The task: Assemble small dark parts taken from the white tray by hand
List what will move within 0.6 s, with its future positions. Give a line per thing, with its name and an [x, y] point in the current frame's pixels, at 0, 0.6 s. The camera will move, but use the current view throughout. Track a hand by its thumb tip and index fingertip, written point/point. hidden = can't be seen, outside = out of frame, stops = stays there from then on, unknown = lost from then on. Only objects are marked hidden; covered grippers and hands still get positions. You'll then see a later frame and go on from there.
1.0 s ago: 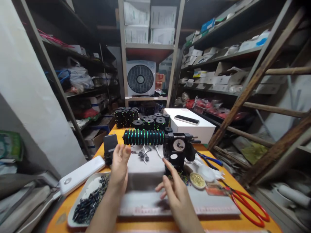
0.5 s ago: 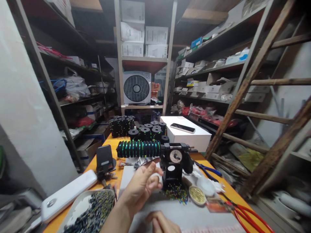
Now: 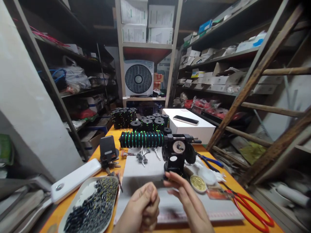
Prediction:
left hand: [151, 184]/[151, 201] [146, 203]/[147, 218]
right hand: [181, 185]/[171, 175] [140, 169]/[141, 178]

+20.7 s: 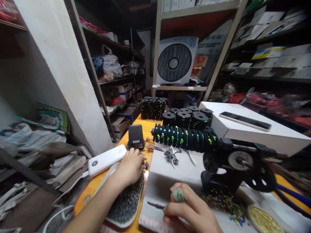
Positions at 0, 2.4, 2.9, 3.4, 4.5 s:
pale green bundle of small beads on wires: [178, 195] [154, 198] [155, 206] [156, 210] [160, 192]
dark gray bundle of small beads on wires: hidden hidden hidden outside [97, 186]
right hand: [168, 214]/[168, 217] [149, 221]/outside outside [154, 227]/[142, 225] [153, 208]/[146, 218]

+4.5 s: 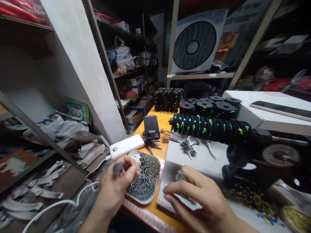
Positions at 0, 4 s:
pale green bundle of small beads on wires: [181, 176] [169, 200]
right hand: [173, 190]/[167, 197] [164, 215]/[162, 216]

